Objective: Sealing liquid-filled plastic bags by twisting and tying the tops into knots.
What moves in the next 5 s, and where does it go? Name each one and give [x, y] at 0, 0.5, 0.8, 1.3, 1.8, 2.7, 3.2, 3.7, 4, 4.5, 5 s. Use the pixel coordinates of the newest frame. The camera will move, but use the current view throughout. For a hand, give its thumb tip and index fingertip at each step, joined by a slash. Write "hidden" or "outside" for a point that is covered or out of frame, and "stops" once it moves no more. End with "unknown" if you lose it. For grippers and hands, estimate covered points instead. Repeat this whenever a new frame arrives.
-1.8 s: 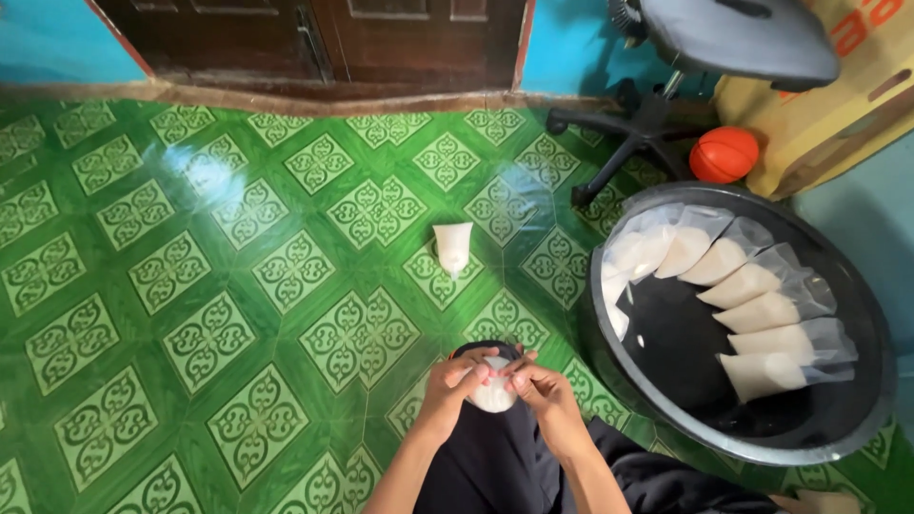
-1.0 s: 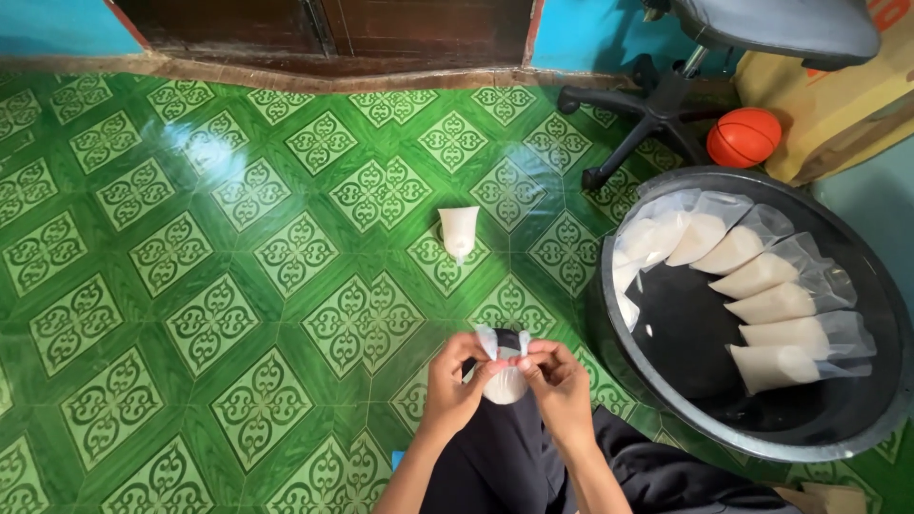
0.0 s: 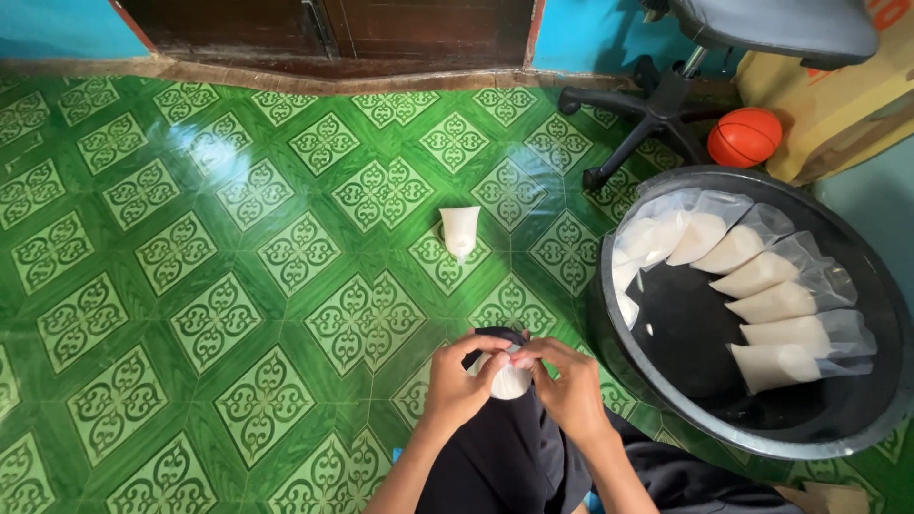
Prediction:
left hand: [502, 359]/[506, 349] [512, 363]/[514, 358] [509, 360]/[519, 347] [501, 347]/[498, 345] [508, 366]/[498, 346] [500, 362]/[489, 360] [496, 362]/[487, 360] [494, 360]/[498, 355] [502, 360]/[495, 348] [489, 367]/[499, 370] [491, 370]/[500, 369]
right hand: [526, 363]/[516, 356] [525, 377]/[528, 363] [518, 370]/[525, 368] [534, 376]/[524, 366] [539, 377]/[528, 360] [531, 379]/[520, 370] [542, 390]/[529, 380] [526, 384]/[519, 376] [513, 385]/[514, 373] [525, 389]/[518, 378] [528, 374]/[524, 367]

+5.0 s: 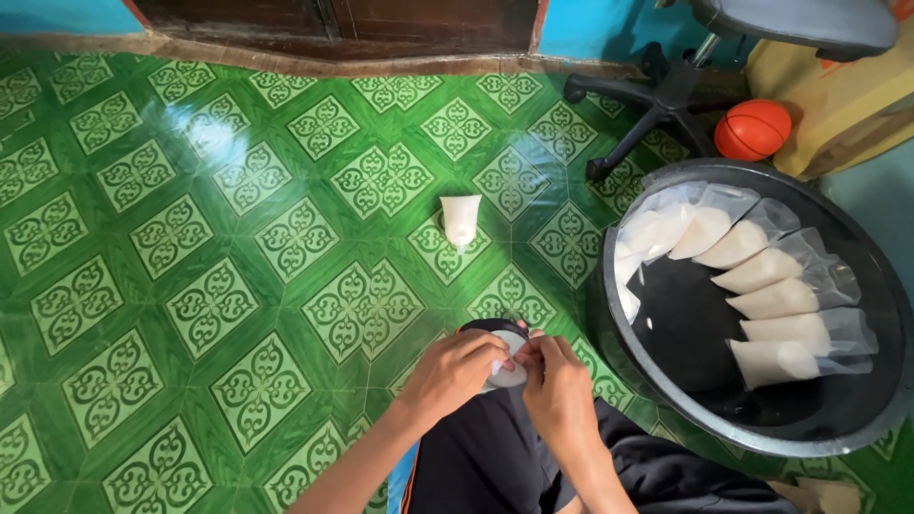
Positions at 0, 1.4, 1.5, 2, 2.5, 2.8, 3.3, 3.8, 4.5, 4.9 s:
left hand: [492, 358]/[501, 358] [497, 357]/[493, 351] [497, 357]/[493, 351] [505, 361]/[506, 355] [511, 350]/[500, 340] [512, 355]/[507, 344] [511, 354]/[511, 339] [509, 351]/[504, 322] [515, 344]/[522, 335] [505, 334]/[508, 332]
right hand: [529, 363]/[526, 356] [539, 373]/[521, 365] [541, 376]/[523, 367] [526, 356]/[522, 369] [533, 339]/[512, 336] [523, 341]/[516, 329] [519, 343]/[514, 328] [535, 358]/[518, 340] [522, 350]/[529, 350] [536, 353]/[532, 346]

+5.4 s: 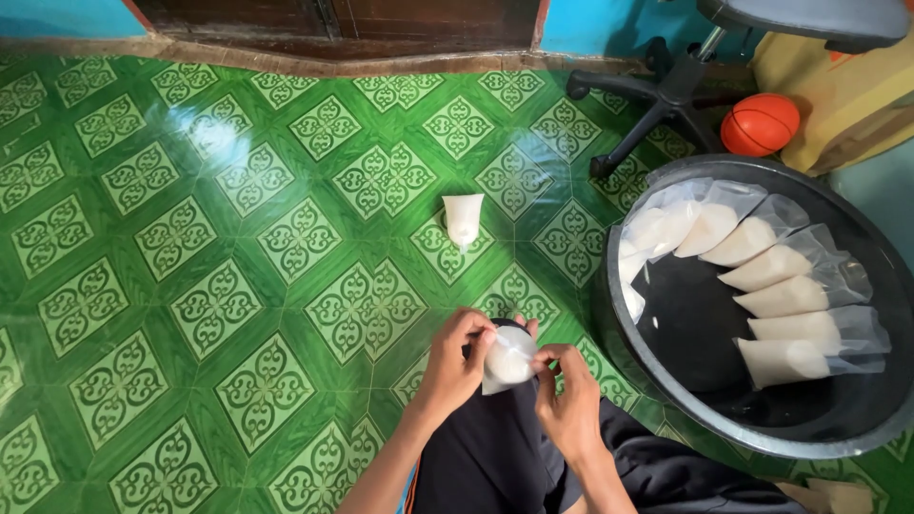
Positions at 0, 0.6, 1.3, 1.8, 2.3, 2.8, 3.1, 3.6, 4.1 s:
clear plastic bag with white filling: [508, 360] [515, 364] [514, 351] [566, 354] [583, 337] [584, 337] [574, 366] [544, 366] [533, 348]
left hand: [492, 337]/[493, 332] [502, 346]/[500, 339] [534, 367]/[504, 324] [565, 390]/[515, 312] [579, 404]/[563, 332] [588, 402]/[568, 336] [491, 331]/[560, 372] [519, 383]/[545, 346] [517, 375]/[526, 331]
right hand: [542, 369]/[538, 358] [539, 368]/[531, 359] [568, 361]/[556, 369] [588, 400]/[546, 354] [620, 353]/[597, 323] [622, 348]/[597, 322] [579, 388]/[597, 332] [579, 375]/[570, 358] [590, 383]/[548, 336]

